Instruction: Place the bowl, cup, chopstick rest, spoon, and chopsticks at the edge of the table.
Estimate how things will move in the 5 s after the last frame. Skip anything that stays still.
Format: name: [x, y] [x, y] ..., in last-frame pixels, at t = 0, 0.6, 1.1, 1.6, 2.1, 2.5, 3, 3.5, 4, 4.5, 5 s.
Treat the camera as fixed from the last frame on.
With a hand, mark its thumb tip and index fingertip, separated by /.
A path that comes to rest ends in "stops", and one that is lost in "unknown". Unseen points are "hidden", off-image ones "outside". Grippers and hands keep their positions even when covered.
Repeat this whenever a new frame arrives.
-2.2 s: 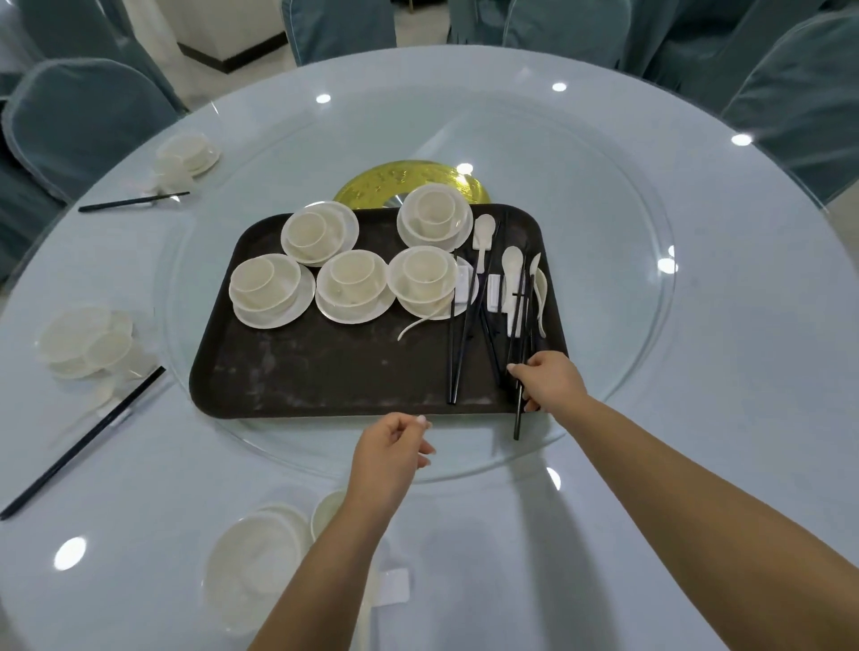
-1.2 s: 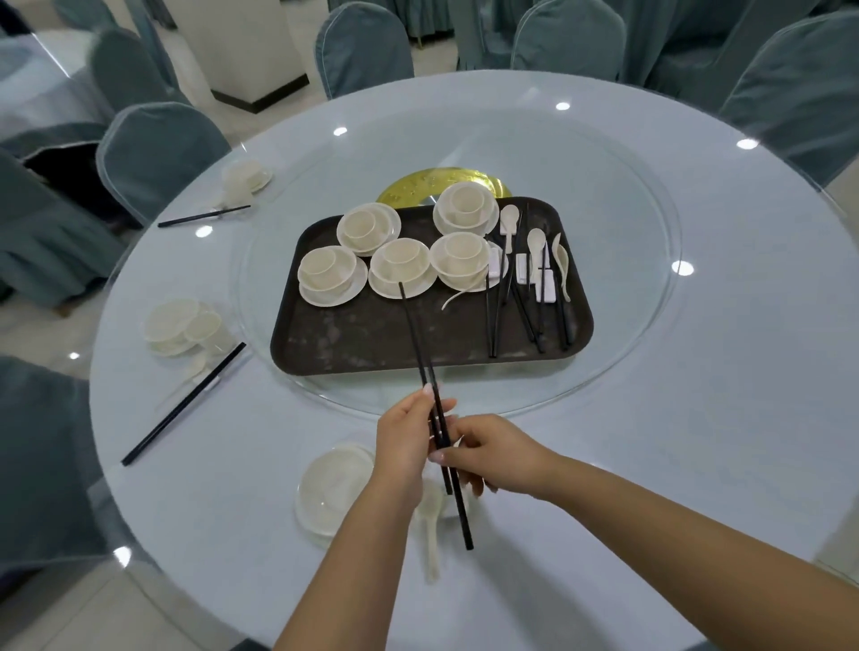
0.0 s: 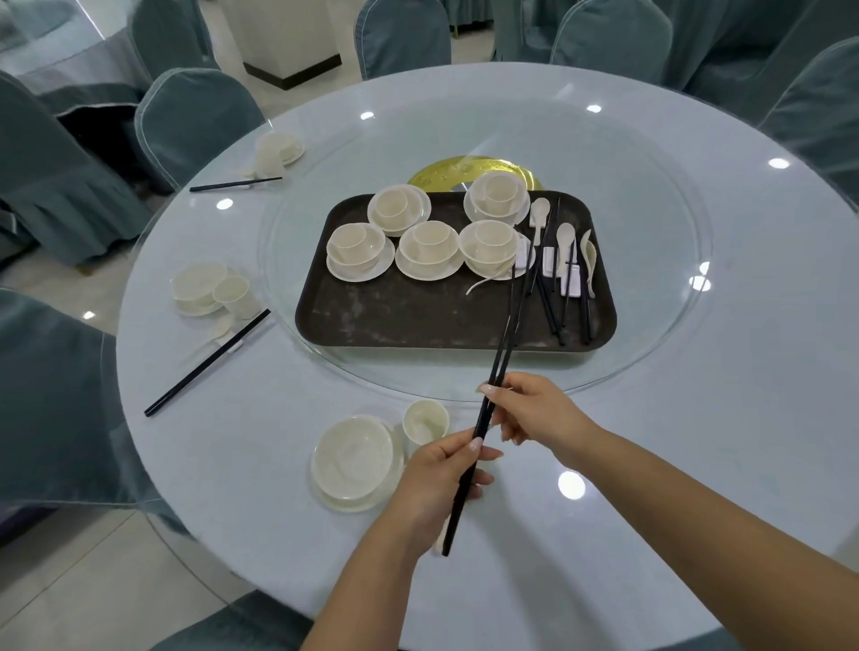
pair of black chopsticks: [486, 413] [488, 471] [488, 509] [476, 514] [476, 512] [477, 513] [476, 517] [476, 518] [474, 507] [467, 530] [467, 530]
left hand: [479, 441]/[496, 431] [492, 479]/[506, 473] [493, 543]/[498, 568] [470, 559]/[472, 550] [469, 555]/[467, 543] [467, 563]/[468, 548] [466, 562]/[469, 552] [463, 561]/[466, 551] [470, 535]/[471, 542] [475, 426]/[462, 448] [477, 373]/[466, 376]
right hand: [482, 385]/[480, 399] [479, 428]/[479, 438] [480, 479]/[485, 491] [470, 480]/[474, 490] [475, 478]/[473, 486] [476, 475]/[479, 476] [479, 479]/[482, 470] [477, 481]/[478, 471] [483, 477]/[483, 470] [529, 383]/[534, 348] [547, 381]/[551, 341]

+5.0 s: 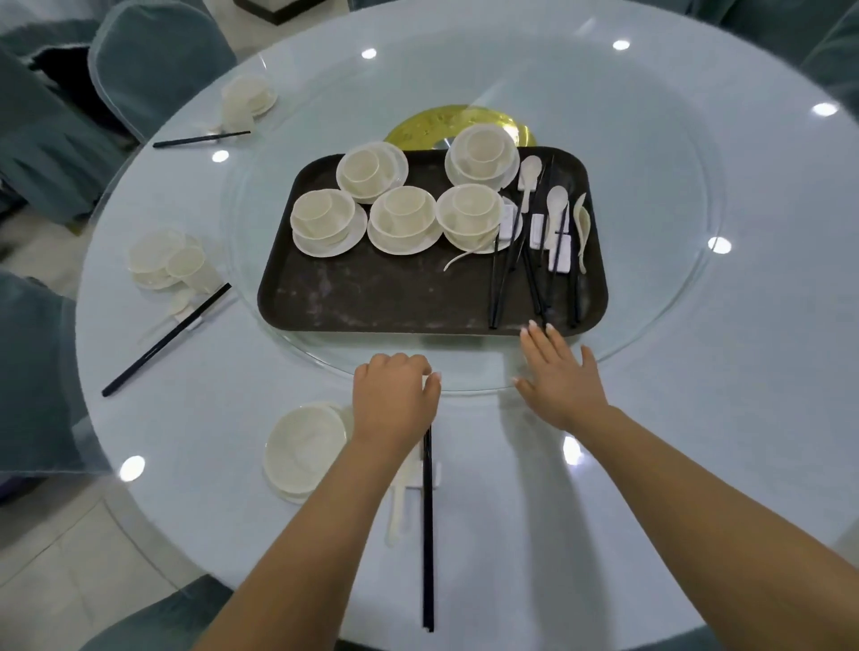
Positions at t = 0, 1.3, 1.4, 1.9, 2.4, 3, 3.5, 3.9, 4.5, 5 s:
round glass turntable: [467, 201] [444, 168] stops
left hand: [433, 367]/[424, 367] [510, 499]/[504, 495] [527, 549]/[519, 541] outside outside outside outside outside outside [782, 328]/[791, 353]
right hand: [517, 371]/[526, 326] [604, 499]/[632, 461] [597, 537]/[620, 497] outside outside outside outside outside outside outside/[816, 291]

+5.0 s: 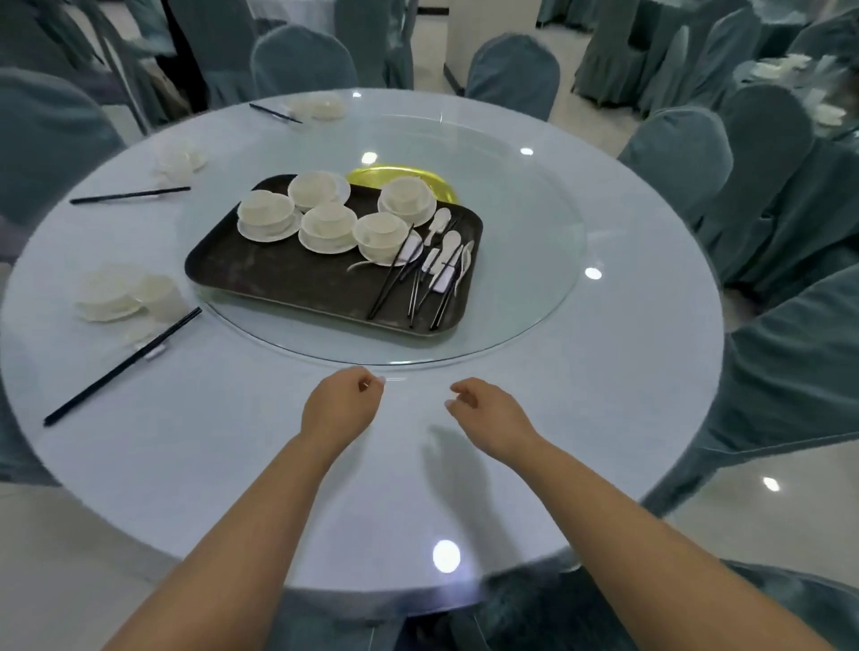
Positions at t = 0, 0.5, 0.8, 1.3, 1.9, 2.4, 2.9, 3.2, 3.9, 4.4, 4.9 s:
white bowl on saucer: [268, 217] [268, 217] [268, 217] [268, 217] [268, 217] [268, 217] [336, 279] [345, 287] [322, 325] [300, 375] [289, 401]
small white cup: [260, 208] [260, 208] [260, 208] [260, 208] [260, 208] [260, 208] [328, 270] [336, 277] [311, 312] [286, 363] [282, 387]
left hand: [376, 375]/[371, 397] [344, 326]/[333, 308] [327, 321]/[316, 298] [346, 337]/[354, 304] [334, 338]/[319, 320] [335, 299]/[332, 310] [333, 286]/[314, 290] [333, 300]/[327, 294] [296, 345]/[291, 339] [263, 402]/[258, 395] [249, 427]/[247, 415]
right hand: [449, 398]/[450, 385] [393, 353]/[402, 317] [410, 354]/[410, 321] [453, 350]/[455, 314] [418, 336]/[418, 306] [449, 324]/[457, 303] [457, 327]/[463, 301] [455, 331]/[462, 300] [430, 342]/[441, 304] [403, 353]/[403, 311] [384, 357]/[385, 310]

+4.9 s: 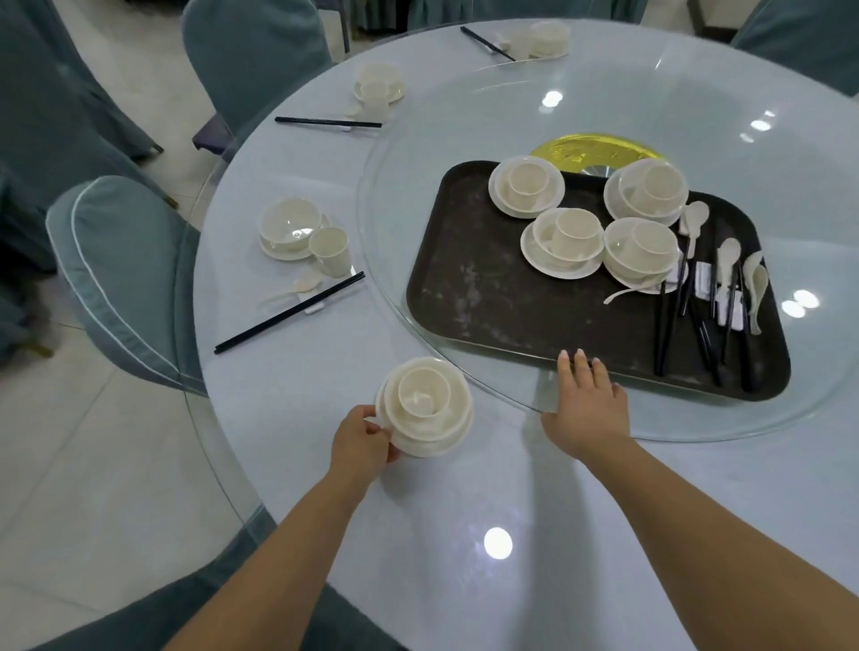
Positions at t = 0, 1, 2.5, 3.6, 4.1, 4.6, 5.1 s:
small white cup: [423, 395] [418, 404] [501, 419] stops
white chopstick rest: [732, 309] [732, 309] [732, 309] [732, 309] [668, 322] [655, 328] [549, 382]
left hand: [383, 432]/[383, 417] [372, 414]/[375, 383] [482, 354]/[477, 337] [534, 334]/[483, 297] [531, 331]/[482, 294] [568, 330]/[551, 313] [545, 382]/[547, 399]
right hand: [547, 406]/[566, 348] [473, 397]/[458, 369] [622, 398]/[636, 376] [683, 343]/[688, 318] [653, 338]/[676, 309] [630, 345]/[669, 316] [564, 385]/[569, 376]

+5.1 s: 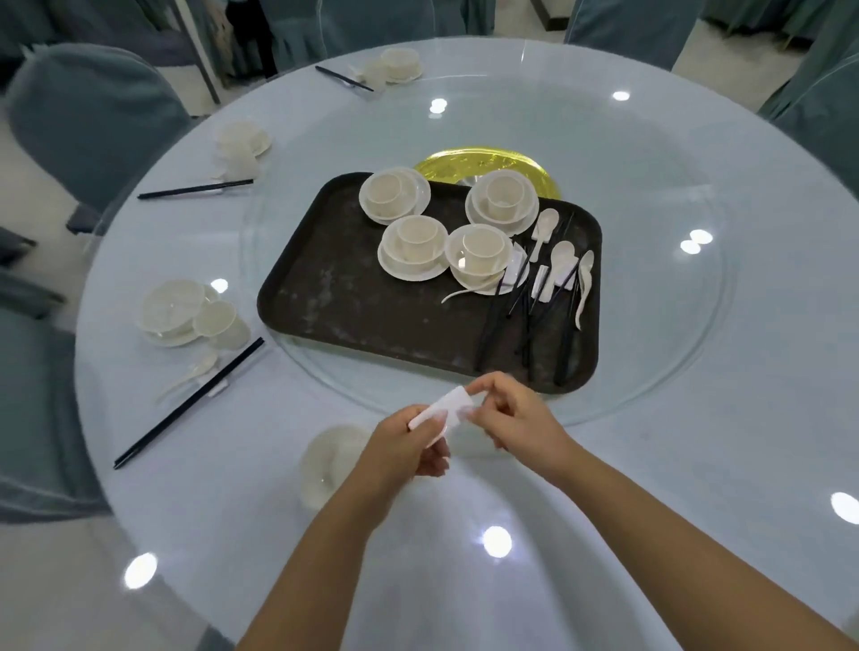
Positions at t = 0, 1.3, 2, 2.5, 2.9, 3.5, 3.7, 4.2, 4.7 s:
white chopstick rest: [447, 411] [431, 507] [446, 508] stops
white soup spoon: [585, 287] [585, 287] [585, 287] [585, 287] [583, 287] [586, 295] [588, 296] [452, 396] [427, 508]
left hand: [442, 412]/[451, 426] [342, 520]/[350, 535] [368, 524]/[381, 537] [433, 406]/[443, 423] [481, 371]/[489, 390] [489, 386]/[498, 397] [484, 395]/[495, 406] [451, 425]/[465, 433] [434, 535]/[441, 555]
right hand: [460, 410]/[464, 399] [455, 498]/[468, 499] [447, 476]/[446, 444] [559, 368]/[555, 359] [577, 324]/[583, 325] [574, 320]/[585, 332] [575, 322]/[581, 339] [461, 437]/[475, 459] [440, 517]/[443, 537]

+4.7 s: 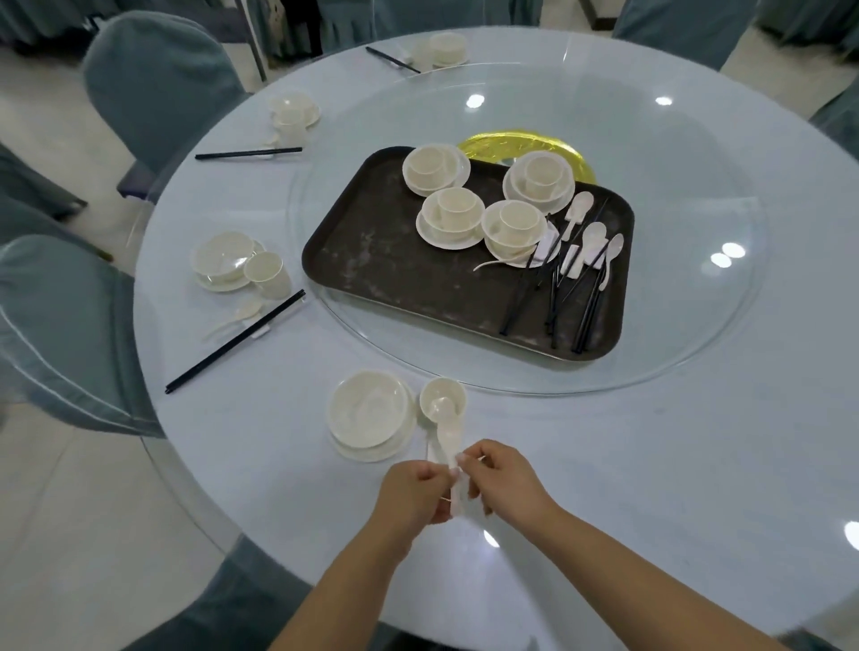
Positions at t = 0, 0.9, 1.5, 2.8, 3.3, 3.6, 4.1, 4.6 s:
white soup spoon: [450, 446] [441, 461] [434, 464] [430, 476] stops
pair of black chopsticks: [519, 291] [519, 291] [519, 291] [519, 291] [519, 291] [520, 284] [529, 272] [518, 329]
left hand: [454, 468]/[460, 485] [440, 481]/[439, 500] [430, 485]/[434, 499] [437, 353]/[453, 362] [503, 311]/[507, 312] [515, 312]/[497, 307] [507, 310]/[498, 323] [503, 388]/[504, 403]
right hand: [461, 453]/[462, 471] [474, 461]/[471, 435] [470, 468]/[464, 444] [544, 376]/[536, 374] [561, 308]/[563, 316] [550, 313]/[551, 317] [555, 314]/[549, 320] [529, 309]/[518, 329]

